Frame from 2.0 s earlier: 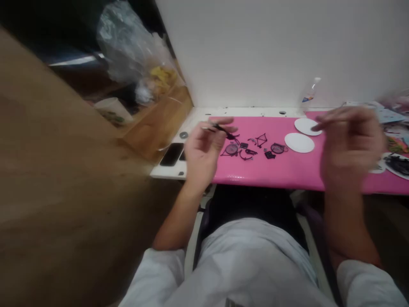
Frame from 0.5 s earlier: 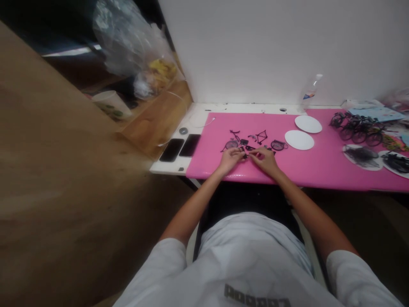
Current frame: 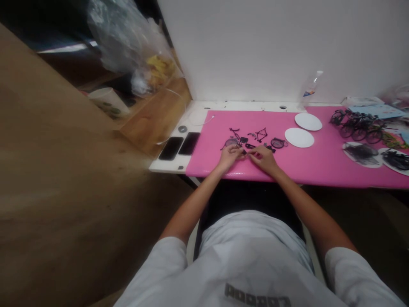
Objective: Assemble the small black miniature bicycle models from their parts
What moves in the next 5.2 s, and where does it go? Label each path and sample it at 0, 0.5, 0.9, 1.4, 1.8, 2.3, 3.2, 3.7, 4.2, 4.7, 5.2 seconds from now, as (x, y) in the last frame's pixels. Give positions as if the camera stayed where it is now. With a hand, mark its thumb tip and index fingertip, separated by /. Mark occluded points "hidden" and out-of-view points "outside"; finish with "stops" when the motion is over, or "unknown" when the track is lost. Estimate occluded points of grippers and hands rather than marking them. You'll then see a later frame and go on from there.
small black bicycle rack piece: (245, 153) (244, 152) (245, 152) (245, 153) (247, 148) (249, 145) (251, 147) (251, 147) (248, 147) stops
left hand: (245, 148)/(241, 149) (245, 149)/(236, 141) (245, 150)/(236, 141) (245, 151)/(239, 143) (244, 146)/(234, 143) (246, 144)/(242, 141) (253, 148)/(250, 143) (252, 150)/(249, 145) (250, 150)/(249, 145) (249, 148)/(248, 147) (246, 147)/(247, 149)
right hand: (250, 154)/(247, 154) (249, 154)/(248, 154) (251, 153)/(249, 153) (250, 154)/(248, 154) (252, 151)/(250, 151) (253, 145)/(254, 143) (255, 147)/(256, 147) (256, 148)/(255, 148) (251, 147)/(250, 148) (249, 147)/(248, 150) (248, 148)/(247, 152)

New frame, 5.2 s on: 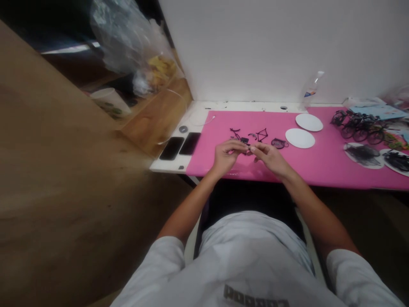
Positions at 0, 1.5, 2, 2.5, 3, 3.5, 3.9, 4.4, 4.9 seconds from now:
left hand: (246, 148)/(248, 150) (246, 147)/(244, 152) (241, 149)/(247, 154) (241, 156)/(248, 156) (245, 156)/(251, 157) (246, 157)/(253, 159) (245, 156)/(252, 158) (248, 161)/(254, 161) (246, 150)/(249, 153)

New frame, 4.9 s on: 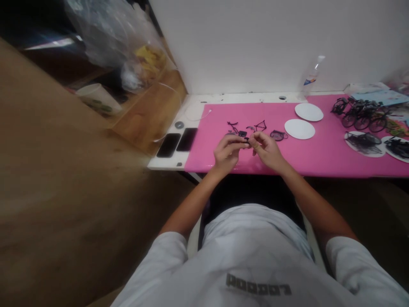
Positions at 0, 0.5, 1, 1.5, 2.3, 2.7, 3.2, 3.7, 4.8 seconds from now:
left hand: (244, 144)/(247, 146) (248, 145)/(247, 141) (249, 148)/(249, 142) (250, 149)/(249, 145) (250, 153)/(252, 151) (248, 154)/(254, 152) (249, 151)/(251, 150) (249, 152)/(252, 150) (251, 148)/(252, 144)
right hand: (248, 139)/(249, 142) (249, 137)/(249, 143) (250, 140)/(250, 144) (250, 145)/(255, 147) (258, 148)/(254, 148) (257, 150)/(254, 148) (256, 148)/(254, 148) stops

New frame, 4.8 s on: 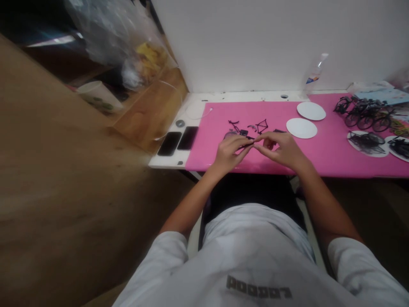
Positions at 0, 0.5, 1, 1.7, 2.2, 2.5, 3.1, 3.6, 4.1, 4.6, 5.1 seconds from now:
left hand: (252, 147)/(253, 143) (253, 146)/(253, 143) (253, 147)/(253, 145) (253, 147)/(252, 144) (252, 147)/(251, 146) (252, 147)/(251, 145) (251, 146)/(253, 143) (251, 146)/(253, 141) (251, 146)/(252, 142) (250, 145)/(251, 138) (247, 145)/(243, 137)

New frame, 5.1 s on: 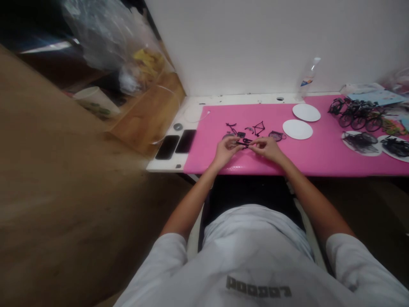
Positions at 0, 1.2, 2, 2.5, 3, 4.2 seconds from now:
small black bicycle rack piece: (246, 145) (275, 133) (291, 120) (274, 128) stops
white round plate: (298, 130) (298, 130) (298, 130) (298, 130) (298, 130) (298, 118)
left hand: (244, 147)/(240, 139) (240, 144)/(238, 142) (242, 145)/(241, 144) (242, 146)/(242, 144) stops
right hand: (249, 148)/(248, 147) (279, 135)/(280, 136) (293, 125)/(295, 129) (282, 132)/(281, 128) (274, 136)/(271, 134) (300, 122)/(293, 118)

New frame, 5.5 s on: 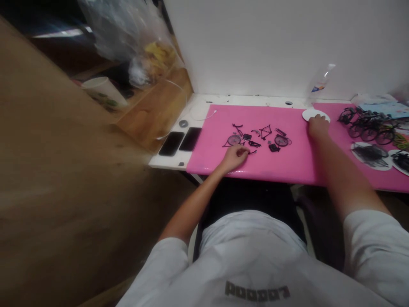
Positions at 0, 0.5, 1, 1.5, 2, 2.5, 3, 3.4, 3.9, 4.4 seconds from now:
white round plate: (316, 116) (321, 116) (326, 131) stops
left hand: (246, 152)/(249, 152) (246, 152)/(250, 152) (243, 147)/(245, 145) (239, 145)/(241, 142) (234, 144)/(235, 140) (232, 144)/(233, 140) (231, 147)/(235, 140) stops
right hand: (313, 123)/(312, 122) (325, 122)/(325, 118) (321, 141)/(323, 135) (254, 147)/(254, 145) (250, 150)/(249, 149) stops

